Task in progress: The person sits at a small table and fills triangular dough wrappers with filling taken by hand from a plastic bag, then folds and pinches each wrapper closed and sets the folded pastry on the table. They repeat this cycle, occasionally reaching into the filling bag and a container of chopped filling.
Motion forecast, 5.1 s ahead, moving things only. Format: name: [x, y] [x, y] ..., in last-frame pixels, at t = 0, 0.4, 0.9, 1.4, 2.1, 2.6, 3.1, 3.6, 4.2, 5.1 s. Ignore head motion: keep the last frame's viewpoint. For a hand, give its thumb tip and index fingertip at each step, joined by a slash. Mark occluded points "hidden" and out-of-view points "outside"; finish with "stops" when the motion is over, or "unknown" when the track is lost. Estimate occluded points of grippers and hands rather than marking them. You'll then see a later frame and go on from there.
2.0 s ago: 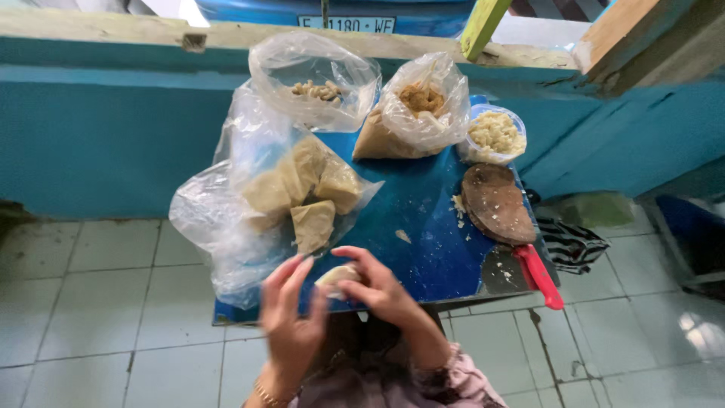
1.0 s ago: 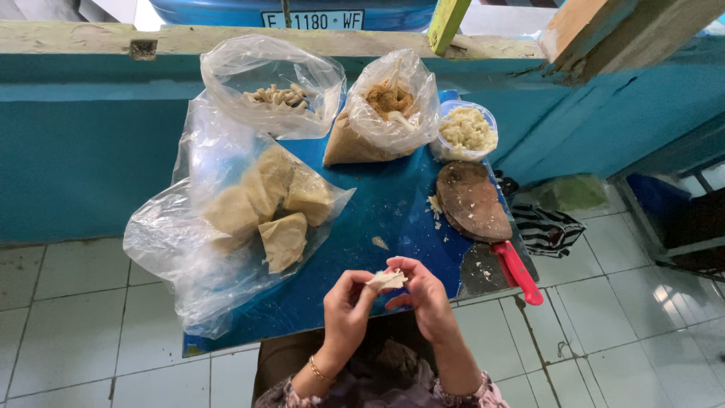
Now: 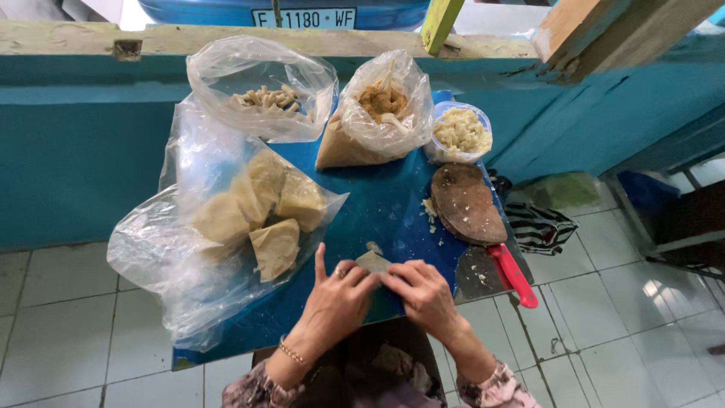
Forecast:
small white plastic spoon: [391, 120] [391, 120] [391, 120] [391, 120] [391, 120] [391, 120] [391, 120] [384, 119] [387, 150] [394, 204]
left hand: [366, 292]/[374, 280] [374, 299]/[378, 277] [373, 301]/[373, 277] [375, 306]/[373, 281] [373, 307]/[373, 279] [373, 308]/[374, 277] [376, 309]/[374, 280] [378, 309]/[369, 272] [371, 303]/[362, 275] [346, 272]/[348, 257]
right hand: [401, 288]/[382, 274] [459, 156]/[459, 140] [430, 210]/[415, 201] [396, 260]/[383, 239] [383, 268]/[365, 251] [390, 276]/[375, 263] [449, 164]/[453, 153] [391, 136]/[390, 121] [391, 106]/[392, 106] [409, 202]/[405, 199]

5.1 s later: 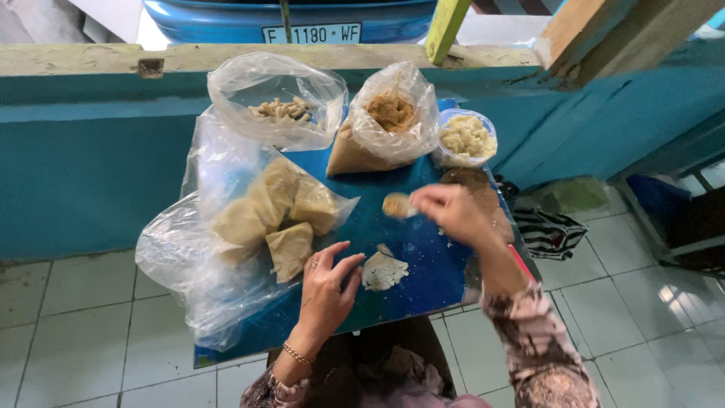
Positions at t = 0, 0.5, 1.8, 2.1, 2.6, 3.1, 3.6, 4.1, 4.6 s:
small white plastic spoon: [403, 206] [389, 267] [396, 123] stops
left hand: [359, 271]/[361, 257] [377, 291]/[393, 267] [370, 277]/[357, 273] [369, 274]/[361, 274] [373, 277]/[365, 264] [372, 281]/[366, 285] [373, 287]/[368, 283] [363, 290]/[373, 285] [365, 283]/[368, 282]
right hand: [419, 204]/[414, 202] [417, 270]/[399, 261] [403, 248]/[408, 242] [401, 267]/[407, 261] [397, 265]/[403, 255] [397, 278]/[403, 275] [386, 282]/[388, 274] [385, 293]/[379, 276] [380, 284]/[380, 278]

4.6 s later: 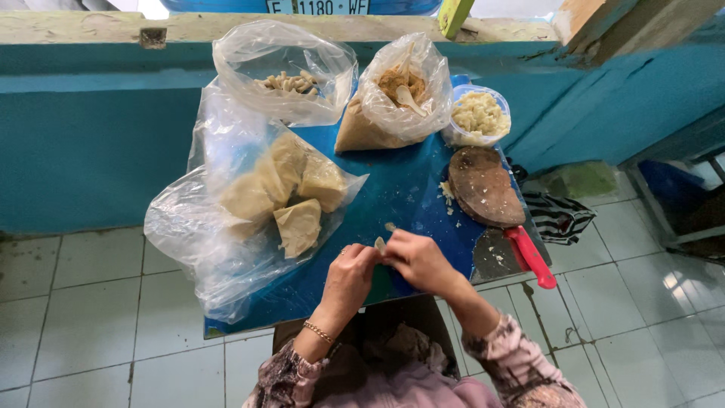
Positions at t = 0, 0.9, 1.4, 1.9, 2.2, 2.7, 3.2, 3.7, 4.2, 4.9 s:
thin pale dough wrapper: [379, 246] [382, 254] [383, 251] [381, 252] [383, 251] [383, 246] [377, 248] [332, 243] [261, 75] hidden
thin stack of triangular dough wrappers: [298, 227] [298, 227] [298, 227] [298, 227] [298, 227] [298, 227] [298, 227] [298, 227] [297, 223] [321, 243]
left hand: [373, 260]/[376, 259] [379, 264]/[377, 266] [380, 260]/[379, 259] [381, 261]/[380, 250] [380, 255]/[380, 254] [380, 250]/[378, 249] [376, 251]/[373, 249] [336, 248]/[340, 255] [274, 224]/[272, 220] [314, 242]/[304, 222]
right hand: [387, 262]/[387, 255] [389, 262]/[394, 256] [389, 256]/[389, 250] [390, 254]/[389, 249] [390, 255]/[388, 246] [392, 254]/[387, 242] [388, 260]/[382, 244] [353, 250]/[336, 238] [275, 94]/[265, 88] [337, 234]/[331, 229]

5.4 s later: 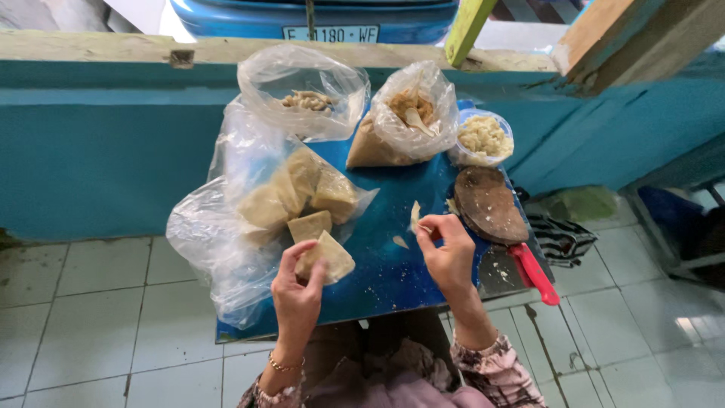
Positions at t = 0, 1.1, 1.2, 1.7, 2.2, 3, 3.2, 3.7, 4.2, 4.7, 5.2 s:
thin stack of triangular dough wrappers: [325, 260] [384, 288] [384, 285] [382, 275] [388, 274] [337, 261] [311, 241] [305, 241] stops
torn thin dough wrapper: [416, 216] [400, 226] [400, 226] [400, 226] [400, 226] [400, 226] [400, 226] [403, 231] [400, 239] stops
thin pale dough wrapper: hidden hidden hidden hidden hidden [406, 260] [429, 248] [450, 247] [413, 267] [406, 253] [404, 254]
left hand: [322, 260]/[313, 243] [378, 291]/[377, 284] [375, 292]/[375, 285] [382, 297]/[376, 296] [405, 308]/[397, 285] [318, 276]/[322, 249] [294, 247]/[297, 227] [408, 268]/[406, 241] [404, 270]/[405, 252] [398, 258]/[397, 227] [386, 263]/[388, 259]
right hand: [418, 228]/[421, 224] [400, 280]/[395, 279] [410, 273]/[403, 270] [402, 277]/[399, 269] [404, 285]/[401, 266] [429, 257]/[415, 254] [440, 248]/[434, 240] [461, 251]/[460, 244] [433, 265]/[425, 261] [418, 254]/[420, 250] [473, 201]/[475, 191]

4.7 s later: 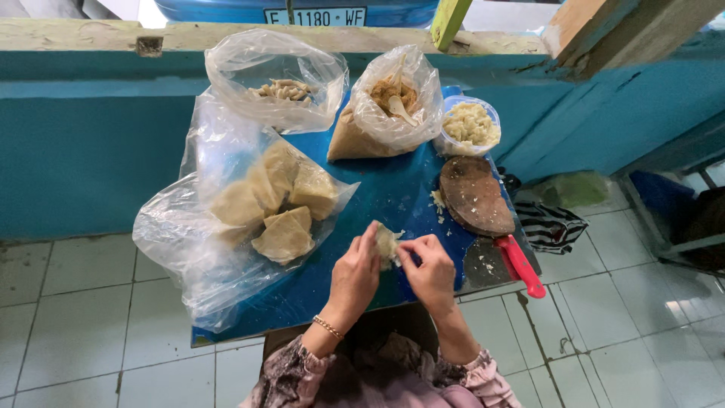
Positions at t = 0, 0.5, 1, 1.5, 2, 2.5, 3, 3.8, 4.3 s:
left hand: [378, 256]/[376, 223] [366, 261]/[368, 256] [363, 260]/[367, 252] [363, 260]/[366, 252] [364, 261]/[366, 255] [363, 263]/[366, 255] [365, 261]/[367, 254] [371, 263]/[368, 257] [368, 255]/[366, 252]
right hand: [399, 250]/[401, 245] [456, 194]/[458, 183] [472, 150]/[468, 139] [397, 245]/[370, 228] [403, 245]/[372, 231] [392, 251]/[376, 223] [381, 271]/[369, 231] [444, 177]/[458, 160] [400, 100]/[399, 101]

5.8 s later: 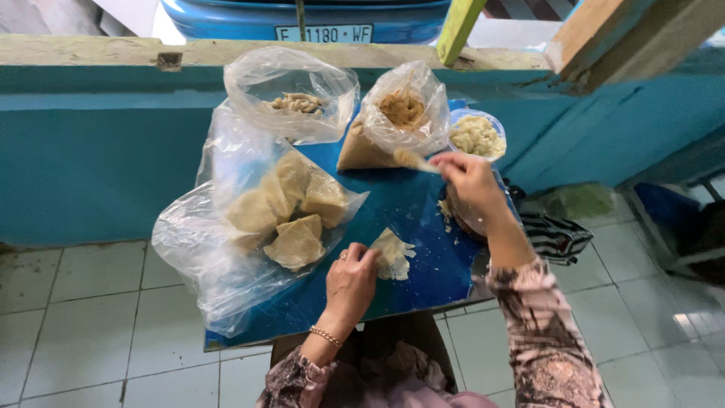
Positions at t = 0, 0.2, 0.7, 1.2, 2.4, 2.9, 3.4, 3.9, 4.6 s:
small white plastic spoon: [416, 162] [413, 225] [407, 253] [405, 250] [409, 120] stops
left hand: [375, 266]/[378, 254] [375, 259]/[375, 253] [388, 275]/[401, 260] [383, 276]/[392, 259] [374, 252]/[370, 251] [385, 258]/[384, 250] [380, 270]/[389, 259] [384, 265]/[386, 262] [387, 258]/[386, 258]
right hand: [442, 165]/[433, 163] [439, 229]/[428, 223] [442, 262]/[425, 251] [441, 260]/[424, 247] [415, 251]/[420, 239] [408, 254]/[411, 237] [406, 284]/[399, 256] [411, 274]/[415, 255] [400, 255]/[397, 248]

